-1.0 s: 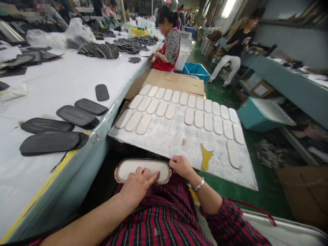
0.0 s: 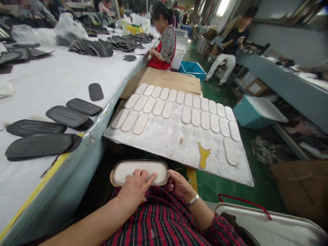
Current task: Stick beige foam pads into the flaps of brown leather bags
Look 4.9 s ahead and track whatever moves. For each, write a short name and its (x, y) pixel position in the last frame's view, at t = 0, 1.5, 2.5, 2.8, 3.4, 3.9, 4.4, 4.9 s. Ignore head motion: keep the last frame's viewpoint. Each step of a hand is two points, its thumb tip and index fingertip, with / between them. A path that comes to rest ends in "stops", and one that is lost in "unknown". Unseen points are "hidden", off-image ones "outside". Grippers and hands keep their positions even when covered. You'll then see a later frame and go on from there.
brown leather bag with beige pad: (140, 174) (140, 175) (144, 177) (144, 185) (140, 176) stops
left hand: (146, 200)/(157, 173) (99, 172)/(104, 173) (153, 167)/(157, 164) (152, 175)/(158, 170) (119, 172)/(126, 159) (119, 173)/(124, 162) (129, 176)/(132, 162) (144, 203)/(147, 183)
right hand: (170, 172)/(170, 178) (162, 171)/(167, 175) (159, 177)/(156, 161) (161, 181)/(156, 167) (137, 159)/(134, 165) (121, 164)/(119, 166) (141, 162)/(141, 165) (160, 196)/(153, 189)

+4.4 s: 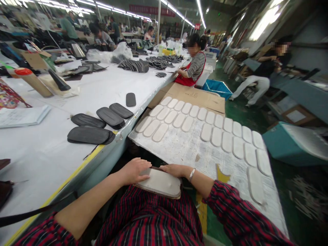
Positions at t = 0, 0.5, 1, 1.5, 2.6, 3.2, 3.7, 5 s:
brown leather bag with beige pad: (158, 182) (158, 181) (158, 182) (159, 180) (155, 179) (147, 176) (154, 177) (156, 177)
left hand: (148, 178)/(153, 166) (157, 209)/(163, 190) (160, 194)/(164, 192) (161, 190)/(162, 191) (132, 176)/(130, 156) (139, 183)/(138, 163) (140, 183)/(139, 164) (174, 200)/(178, 173)
right hand: (160, 168)/(158, 171) (174, 207)/(168, 198) (174, 197)/(172, 199) (170, 195)/(174, 182) (162, 200)/(165, 168) (142, 193)/(148, 160) (158, 197)/(158, 164) unknown

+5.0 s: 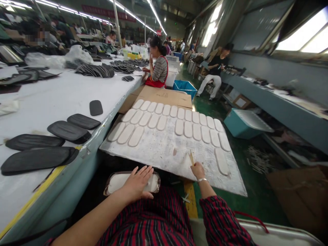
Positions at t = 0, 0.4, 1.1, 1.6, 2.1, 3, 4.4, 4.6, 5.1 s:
yellow forked scraper: hidden (169, 181) (166, 179) (164, 183) (171, 184) (162, 179) (148, 168) (134, 168) (128, 173)
left hand: (152, 199)/(154, 171) (148, 202)/(152, 170) (150, 201)/(154, 168) (150, 199)/(154, 168) (149, 197)/(153, 167) (154, 198)/(155, 163) (95, 179)/(106, 172) (96, 177)/(116, 172) (103, 180)/(114, 178)

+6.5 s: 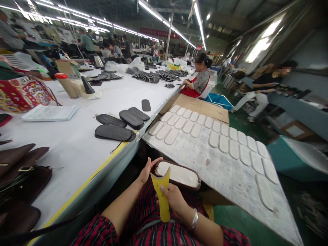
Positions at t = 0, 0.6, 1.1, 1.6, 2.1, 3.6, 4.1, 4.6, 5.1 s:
brown leather bag with beige pad: (178, 176) (179, 175) (182, 179) (178, 175) (178, 175) hidden (179, 177) (179, 177) (183, 170)
yellow forked scraper: (162, 193) (154, 189) (154, 194) (185, 197) (219, 169) (215, 173) stops
oval brown leather panel with dark backing: (113, 133) (113, 133) (113, 133) (113, 133) (113, 133) (113, 131) (111, 131) (115, 134) (147, 155)
left hand: (151, 157)/(164, 158) (161, 153)/(169, 160) (170, 161)/(167, 167) (155, 161)/(164, 163) (161, 165)/(161, 161) (128, 141)/(127, 136) (118, 133)/(120, 133) (111, 127)/(109, 127) (136, 148)/(132, 140)
right hand: (161, 184)/(160, 189) (155, 180)/(153, 185) (156, 185)/(153, 188) (188, 186)/(183, 192) (220, 174)/(220, 171) unknown

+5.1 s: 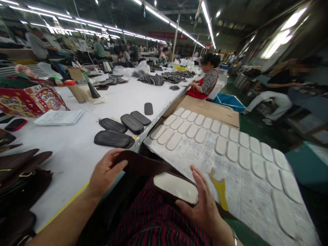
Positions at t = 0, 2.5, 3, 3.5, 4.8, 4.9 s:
brown leather bag with beige pad: (176, 188) (175, 175) hidden hidden hidden hidden
oval brown leather panel with dark backing: (142, 165) (180, 191) (177, 183) stops
left hand: (125, 160)/(123, 151) (156, 176)/(155, 179) (156, 173)/(151, 177) stops

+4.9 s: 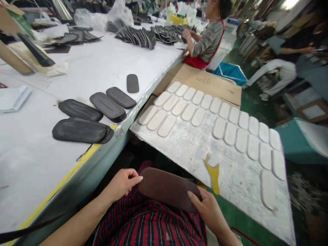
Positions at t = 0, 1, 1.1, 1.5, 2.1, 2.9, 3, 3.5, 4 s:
oval brown leather panel with dark backing: (169, 189) (168, 187) (168, 187) (169, 188) (172, 189) (167, 186) (167, 189) (161, 185) (161, 185)
left hand: (144, 176)/(137, 183) (145, 178)/(138, 183) (145, 178)/(138, 183) (147, 181)/(139, 181) (184, 215)/(192, 211) (182, 218)/(184, 210) (168, 211)/(172, 200) (149, 200)/(140, 168) (146, 193)/(141, 170)
right hand: (189, 192)/(185, 190) (198, 196)/(199, 207) (198, 196)/(199, 206) (198, 199)/(199, 207) (206, 206)/(202, 216) (196, 204)/(186, 188) (194, 203)/(186, 187) (165, 201)/(166, 176) (158, 198)/(161, 176)

